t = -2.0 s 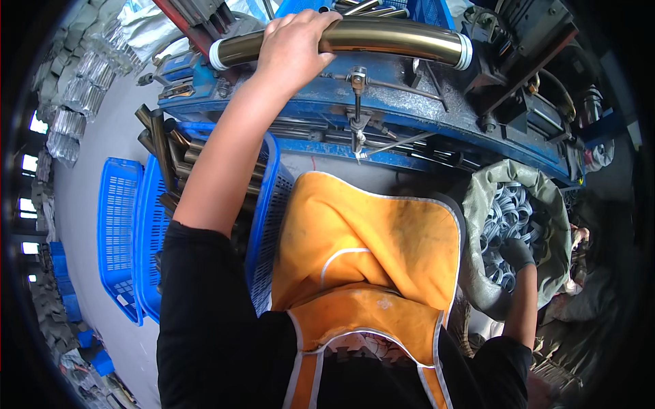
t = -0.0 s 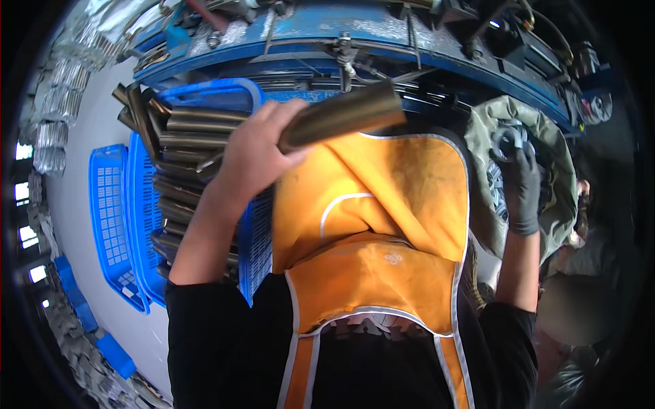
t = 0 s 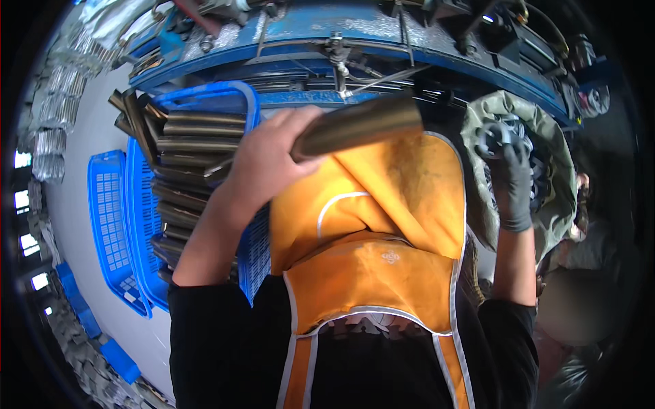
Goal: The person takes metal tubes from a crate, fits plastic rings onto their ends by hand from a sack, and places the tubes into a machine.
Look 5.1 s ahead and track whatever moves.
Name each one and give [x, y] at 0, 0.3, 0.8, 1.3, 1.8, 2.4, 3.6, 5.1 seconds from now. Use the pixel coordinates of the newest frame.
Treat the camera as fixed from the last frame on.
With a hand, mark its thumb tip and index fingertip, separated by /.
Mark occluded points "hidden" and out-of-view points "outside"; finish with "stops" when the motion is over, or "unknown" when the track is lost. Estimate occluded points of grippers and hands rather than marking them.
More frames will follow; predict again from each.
bronze metal tube: [292, 143] [337, 174] [340, 177] [368, 149] [281, 68] [335, 174] [311, 147] outside
pale gray plastic ring: [493, 139] [466, 159] [453, 167] hidden hidden [250, 176] [226, 153] outside
pale gray plastic ring: hidden hidden hidden hidden hidden [468, 171] [438, 142] outside
left hand: [319, 159]/[317, 112] [364, 194]/[367, 149] [361, 197]/[364, 156] [368, 209]/[369, 156] [298, 104]/[271, 64] [338, 193]/[348, 148] [311, 164]/[320, 127] outside
right hand: [506, 148]/[499, 133] [469, 177]/[459, 133] [450, 159]/[439, 151] [504, 152]/[475, 141] [493, 165]/[499, 169] [456, 190]/[468, 136] [499, 132]/[499, 118] [494, 170]/[494, 168]

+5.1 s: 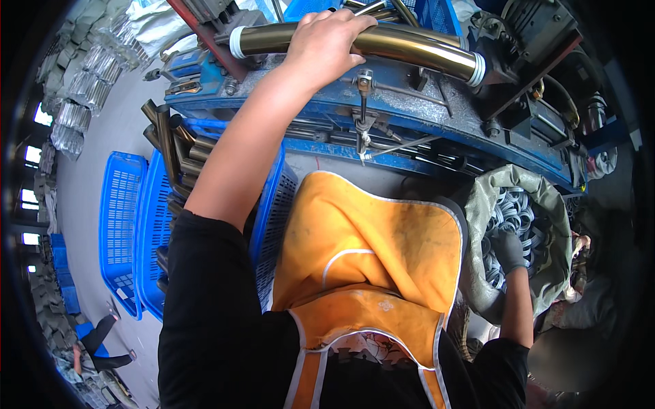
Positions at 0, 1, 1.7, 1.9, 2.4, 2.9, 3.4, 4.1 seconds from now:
bronze metal tube: [356, 39] [370, 54] stops
bronze metal tube: hidden hidden [211, 191] [257, 176] [344, 238] [343, 238] [355, 225] [318, 196]
pale gray plastic ring: [236, 42] [283, 50] stops
pale gray plastic ring: [477, 70] [454, 75] stops
pale gray plastic ring: hidden hidden hidden [508, 203] [431, 243] [425, 237] [465, 247] [239, 218]
left hand: [358, 54]/[374, 20] [248, 135]/[250, 131] [226, 201]/[221, 178] [283, 186]/[277, 154] [368, 259]/[378, 220] [370, 254]/[379, 219] [347, 246]/[358, 191] [330, 214]/[329, 174]
right hand: [493, 237]/[494, 235] [495, 237]/[498, 236] [513, 223]/[513, 220] [505, 218]/[511, 200] [416, 254]/[423, 222] [417, 233]/[415, 223] [477, 230]/[458, 219] [518, 221]/[510, 214]

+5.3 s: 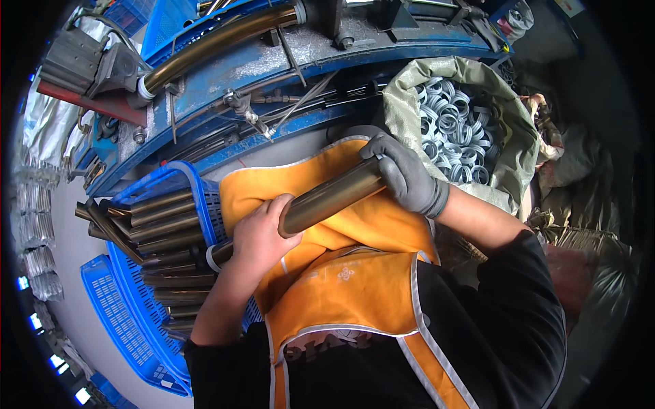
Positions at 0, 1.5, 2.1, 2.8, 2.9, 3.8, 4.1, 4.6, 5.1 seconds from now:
bronze metal tube: [287, 220] [201, 147] [188, 41] [213, 42] stops
bronze metal tube: hidden hidden hidden hidden hidden [173, 225] [173, 231] [236, 205] [282, 218]
pale gray plastic ring: [212, 258] [130, 212] [105, 114] [145, 86] stops
pale gray plastic ring: [381, 164] [313, 77] outside [299, 9] stops
pale gray plastic ring: hidden hidden hidden hidden hidden [460, 89] [445, 92] [349, 156] [364, 176]
left hand: [300, 233]/[289, 198] [214, 161]/[194, 127] [196, 53]/[191, 15] [193, 101]/[183, 77] [169, 154]/[164, 141] [193, 234]/[185, 209] [191, 239]/[181, 215] [259, 207]/[251, 168] [309, 224]/[301, 183]
right hand: [379, 164]/[370, 159] [450, 125]/[453, 121] [450, 123]/[452, 124] [447, 117]/[441, 102] [452, 116]/[444, 98] [480, 92]/[460, 81] [473, 92]/[444, 80] [351, 182]/[340, 124] [351, 195]/[338, 161]

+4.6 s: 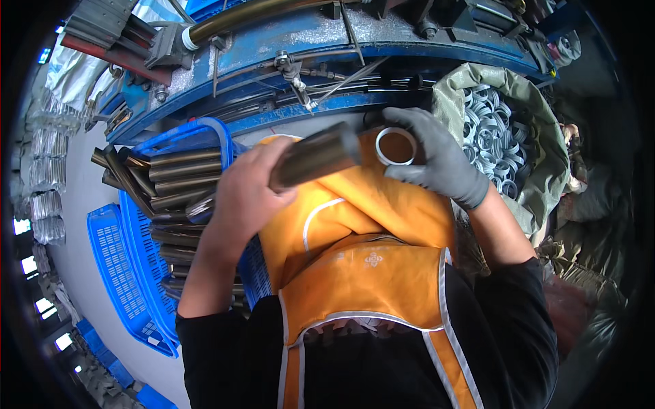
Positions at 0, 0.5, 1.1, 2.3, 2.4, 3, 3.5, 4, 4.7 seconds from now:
bronze metal tube: [268, 176] [314, 198] [324, 200] [287, 168] [303, 187] [318, 196] [324, 198] [210, 118] outside
pale gray plastic ring: [395, 146] [410, 171] [411, 163] [209, 207] [220, 220] [231, 232] [233, 238] [160, 159] [146, 54]
pale gray plastic ring: hidden hidden hidden [450, 128] [440, 151] [426, 158] [425, 156] [350, 52] outside
left hand: [291, 182]/[289, 140] [339, 208]/[339, 165] [356, 198]/[354, 160] [297, 182]/[283, 136] [315, 206]/[306, 163] [331, 210]/[322, 186] [335, 206]/[322, 185] [238, 133]/[217, 89] [252, 16]/outside
right hand: [392, 173]/[392, 112] [393, 187]/[385, 149] [398, 159]/[390, 155] [451, 147]/[455, 118] [433, 176]/[435, 124] [427, 153]/[415, 145] [430, 145]/[415, 143] [491, 135]/[502, 116] [485, 141]/[508, 115]

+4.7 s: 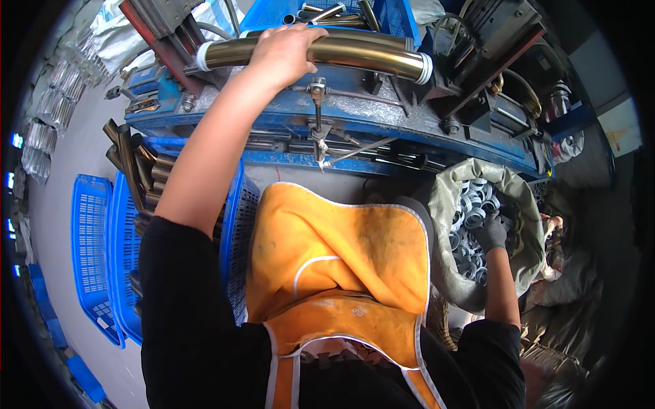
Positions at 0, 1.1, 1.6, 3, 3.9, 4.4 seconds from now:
bronze metal tube: [315, 49] [334, 62] stops
bronze metal tube: hidden [185, 205] [189, 198] [317, 252] [247, 184] [282, 184]
pale gray plastic ring: [204, 56] [242, 62] stops
pale gray plastic ring: [425, 69] [412, 78] stops
pale gray plastic ring: hidden hidden hidden [407, 243] [353, 189] [205, 215]
left hand: [309, 65]/[324, 30] [206, 220]/[206, 194] [196, 206]/[191, 184] [336, 269]/[344, 236] [293, 209]/[276, 143] [281, 202]/[275, 162]
right hand: [471, 228]/[499, 208] [499, 231]/[500, 218] [497, 228]/[498, 221] [407, 249]/[399, 236] [469, 223]/[474, 211] [487, 219]/[480, 219]

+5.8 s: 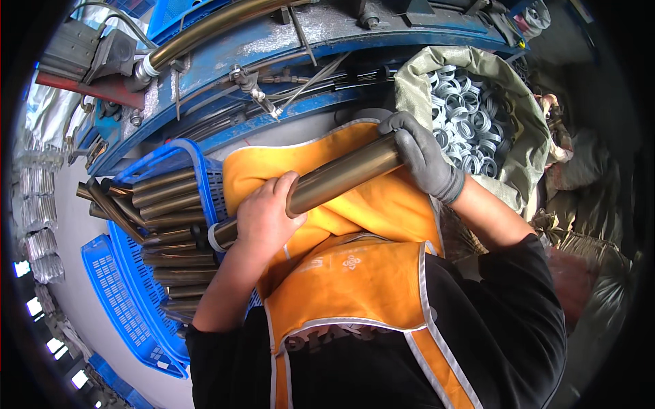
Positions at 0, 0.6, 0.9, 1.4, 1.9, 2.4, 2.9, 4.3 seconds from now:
bronze metal tube: [297, 197] [190, 122] [162, 59] [205, 23] [229, 18] stops
bronze metal tube: hidden hidden hidden hidden hidden [175, 200] [162, 206] [272, 186]
pale gray plastic ring: [215, 237] [133, 172] [97, 139] [121, 84] [137, 74] [154, 64] stops
pale gray plastic ring: [399, 143] [300, 54] outside outside outside stops
pale gray plastic ring: hidden hidden hidden hidden hidden hidden [474, 98] [380, 136]
left hand: [302, 209]/[294, 178] [202, 141]/[185, 98] [171, 78]/[160, 37] [209, 37]/[208, 2] [191, 65]/[177, 42] [191, 201]/[188, 179] [175, 199]/[159, 183] [324, 201]/[321, 168]
right hand: [397, 132]/[386, 131] [459, 126]/[472, 130] [454, 131]/[460, 124] [456, 128]/[452, 114] [464, 128]/[462, 122] [464, 124]/[474, 128] [471, 113]/[471, 93] [364, 130]/[358, 128]

